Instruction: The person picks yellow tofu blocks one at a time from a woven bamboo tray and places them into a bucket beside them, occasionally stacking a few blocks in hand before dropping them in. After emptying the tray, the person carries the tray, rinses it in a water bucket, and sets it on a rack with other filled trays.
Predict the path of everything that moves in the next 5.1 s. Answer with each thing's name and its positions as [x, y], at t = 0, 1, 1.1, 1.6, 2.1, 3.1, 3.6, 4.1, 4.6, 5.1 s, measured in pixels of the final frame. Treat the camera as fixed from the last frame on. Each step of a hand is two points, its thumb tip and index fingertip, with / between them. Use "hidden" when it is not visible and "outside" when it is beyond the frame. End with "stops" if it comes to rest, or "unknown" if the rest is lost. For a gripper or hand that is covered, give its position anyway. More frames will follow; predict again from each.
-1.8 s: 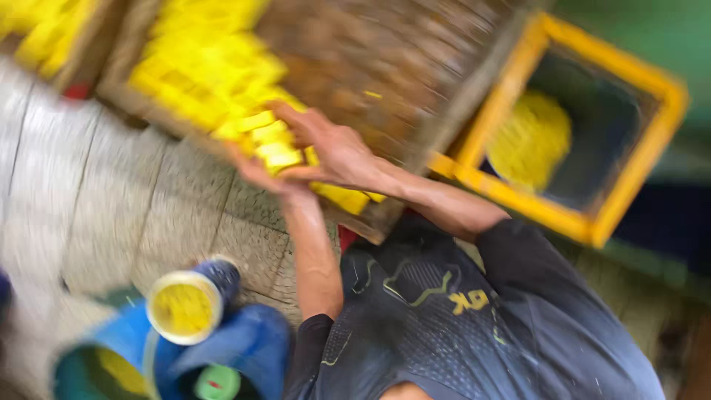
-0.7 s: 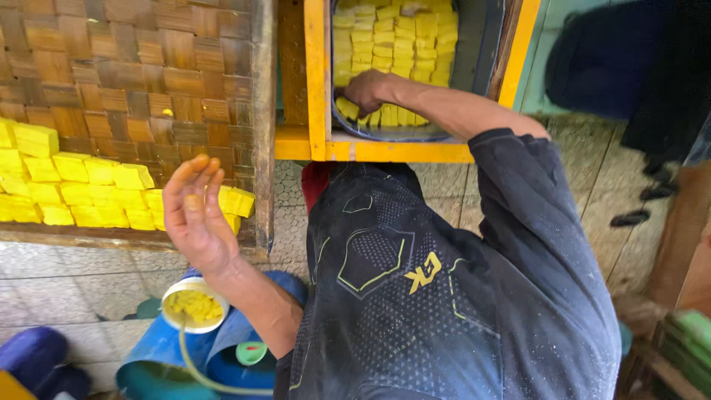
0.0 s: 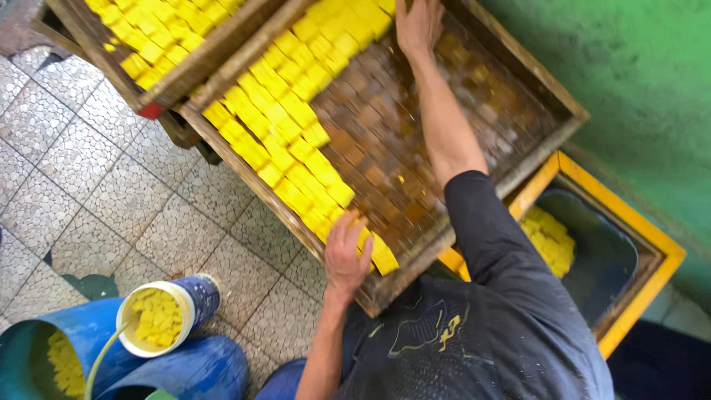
stack of yellow tofu blocks: hidden [312, 124] [314, 148] [304, 179] [283, 171] [537, 286] hidden hidden hidden hidden
stack of yellow tofu blocks: hidden hidden hidden hidden hidden hidden hidden hidden outside [296, 127]
left hand: [370, 237]/[363, 220] [300, 124]/[302, 116] [296, 134]/[311, 126] [282, 171]/[302, 159] [262, 169]/[271, 154] [413, 233]/[418, 213] [336, 231]/[322, 214] [353, 225]/[345, 208] [315, 182]/[312, 171] [279, 107]/[291, 102]
right hand: outside [320, 116]/[312, 91] [322, 72]/[326, 56] [323, 53]/[338, 40] [283, 121]/[284, 90] [523, 304]/[534, 284] unknown

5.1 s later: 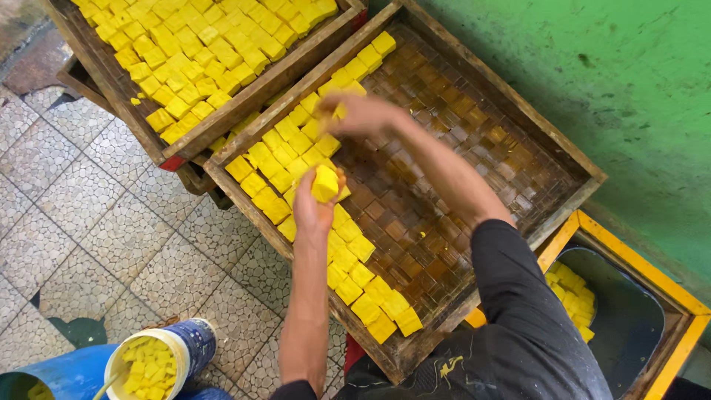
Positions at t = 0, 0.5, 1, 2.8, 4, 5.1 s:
stack of yellow tofu blocks: [324, 183] [325, 246] [327, 229] hidden hidden hidden
stack of yellow tofu blocks: hidden hidden hidden hidden [304, 204] [301, 223]
left hand: [310, 166]/[320, 161] [307, 239]/[327, 227] [282, 232]/[295, 206] [322, 280]/[331, 267] [281, 195]/[303, 183] [257, 219]/[285, 193]
right hand: [326, 130]/[321, 111] [365, 39]/[379, 30] [335, 253]/[330, 215] unknown

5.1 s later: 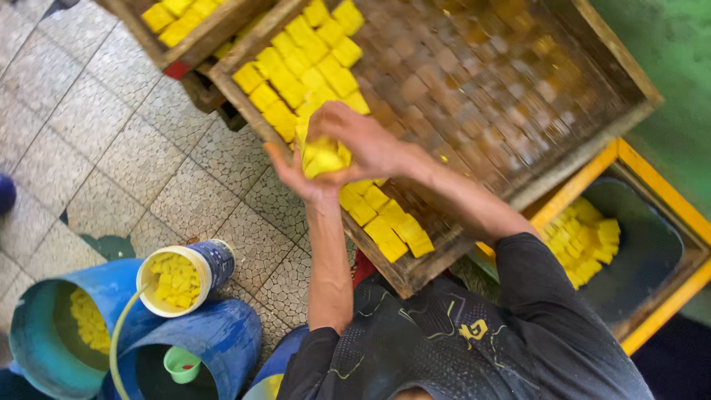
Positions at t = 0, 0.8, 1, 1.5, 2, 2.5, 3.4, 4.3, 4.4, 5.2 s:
stack of yellow tofu blocks: [322, 153] [560, 232] [551, 210] hidden hidden hidden hidden hidden hidden hidden
stack of yellow tofu blocks: hidden hidden hidden hidden [346, 9] [317, 9] [348, 48] [299, 166] [300, 166] [331, 165]
left hand: [275, 147]/[304, 120] [549, 234]/[561, 213] [502, 208]/[511, 194] [316, 163]/[353, 131] [267, 165]/[305, 136] [271, 144]/[296, 125] [235, 147]/[261, 106] [277, 160]/[291, 137] [276, 162]/[294, 137] [308, 158]/[329, 140]
right hand: [324, 172]/[315, 124] [581, 225]/[585, 219] [573, 201]/[578, 206] [604, 158]/[615, 145] outside [309, 11]/outside [341, 61]/[349, 27] [346, 82]/[358, 66] [340, 77]/[352, 58] [387, 114]/[395, 88]

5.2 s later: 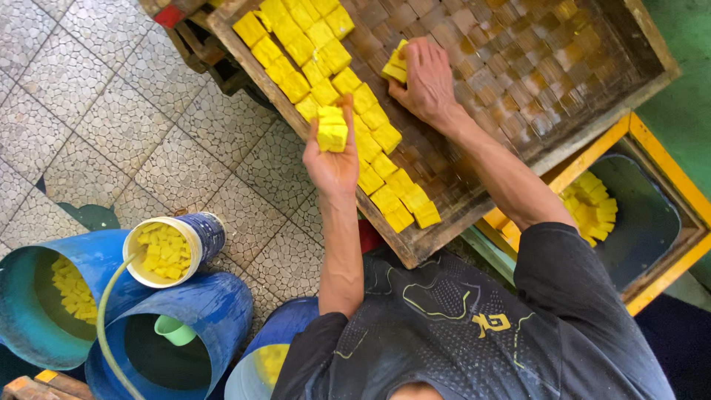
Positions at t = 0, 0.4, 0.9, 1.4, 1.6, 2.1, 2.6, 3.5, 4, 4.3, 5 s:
stack of yellow tofu blocks: [331, 129] [381, 141] [550, 211] [557, 190] hidden hidden hidden hidden hidden hidden hidden
stack of yellow tofu blocks: hidden hidden hidden hidden hidden outside [442, 67] [494, 213] hidden hidden hidden
left hand: [306, 120]/[329, 101] [327, 120]/[375, 100] [557, 197]/[568, 175] [388, 156]/[403, 143] [333, 147]/[343, 135] [288, 179]/[295, 168] [320, 191]/[327, 182] [362, 213]/[362, 203] [328, 194]/[329, 183] [320, 184]/[325, 174] [289, 148]/[296, 141]
right hand: [391, 78]/[402, 48] [393, 173]/[414, 125] [555, 210]/[561, 188] [552, 181]/[560, 171] [533, 125]/[541, 112] [324, 3]/outside [454, 74]/[453, 52] [495, 204]/[491, 220] [543, 131]/[544, 128] [361, 81]/[376, 67] [325, 32]/[339, 17]

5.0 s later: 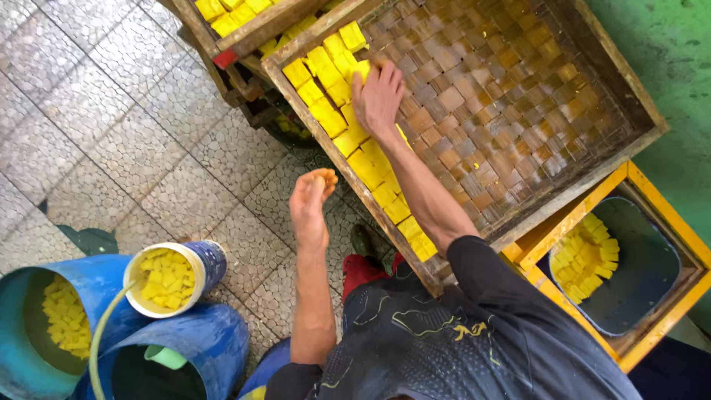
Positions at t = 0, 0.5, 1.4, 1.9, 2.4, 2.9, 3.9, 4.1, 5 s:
stack of yellow tofu blocks: [361, 72] [308, 171] [295, 160] [424, 183] [527, 253] hidden hidden hidden hidden
stack of yellow tofu blocks: hidden hidden hidden hidden [399, 167] [399, 167] [429, 169] [584, 226] hidden
left hand: [317, 178]/[323, 172] [286, 163]/[302, 151] [273, 160]/[286, 147] [394, 161]/[430, 147] [468, 220]/[475, 206] [339, 195]/[346, 184] [352, 207]/[357, 198] [357, 213]/[362, 204] [347, 187]/[350, 182]
right hand: [350, 82]/[363, 71] [337, 68]/[354, 58] [314, 87]/[319, 51] [416, 197]/[447, 149] [518, 248]/[540, 241] [492, 181]/[501, 173] [429, 181]/[436, 156] [578, 232]/[568, 212] [419, 150]/[425, 141]

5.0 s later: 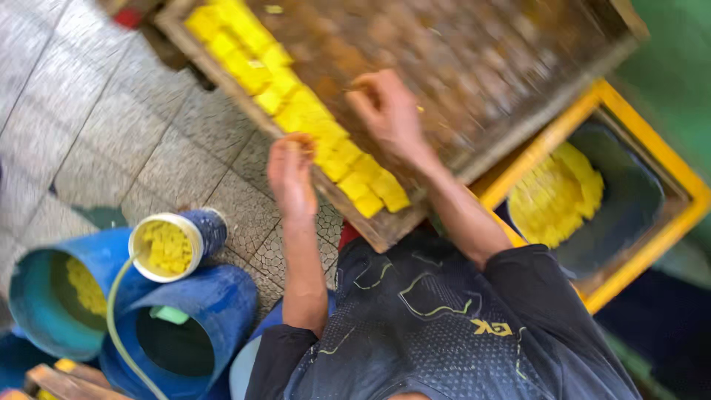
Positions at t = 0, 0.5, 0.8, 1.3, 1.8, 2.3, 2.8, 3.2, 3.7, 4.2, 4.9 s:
stack of yellow tofu blocks: hidden [287, 41] [261, 19] [217, 120] [202, 86] [202, 110] [254, 96] [526, 186] [544, 189] hidden hidden
stack of yellow tofu blocks: hidden hidden hidden hidden hidden hidden hidden [221, 55] [221, 55] [238, 30] [239, 120]
left hand: [291, 147]/[295, 140] [248, 155]/[255, 147] [234, 134]/[242, 125] [189, 115]/[205, 97] [168, 87]/[188, 73] [162, 120]/[187, 90] [196, 104]/[244, 64] [453, 178]/[464, 142] [294, 108]/[291, 93] [229, 47]/[209, 1] [227, 124]/[227, 108]
right hand: [365, 96]/[371, 85] [282, 58]/[292, 38] [261, 38]/[270, 9] [245, 14]/outside [207, 17]/outside [211, 12]/outside [256, 140]/[265, 49] [540, 187]/[536, 163] [538, 186]/[550, 169] [288, 58]/[285, 48] [279, 118]/[266, 84]

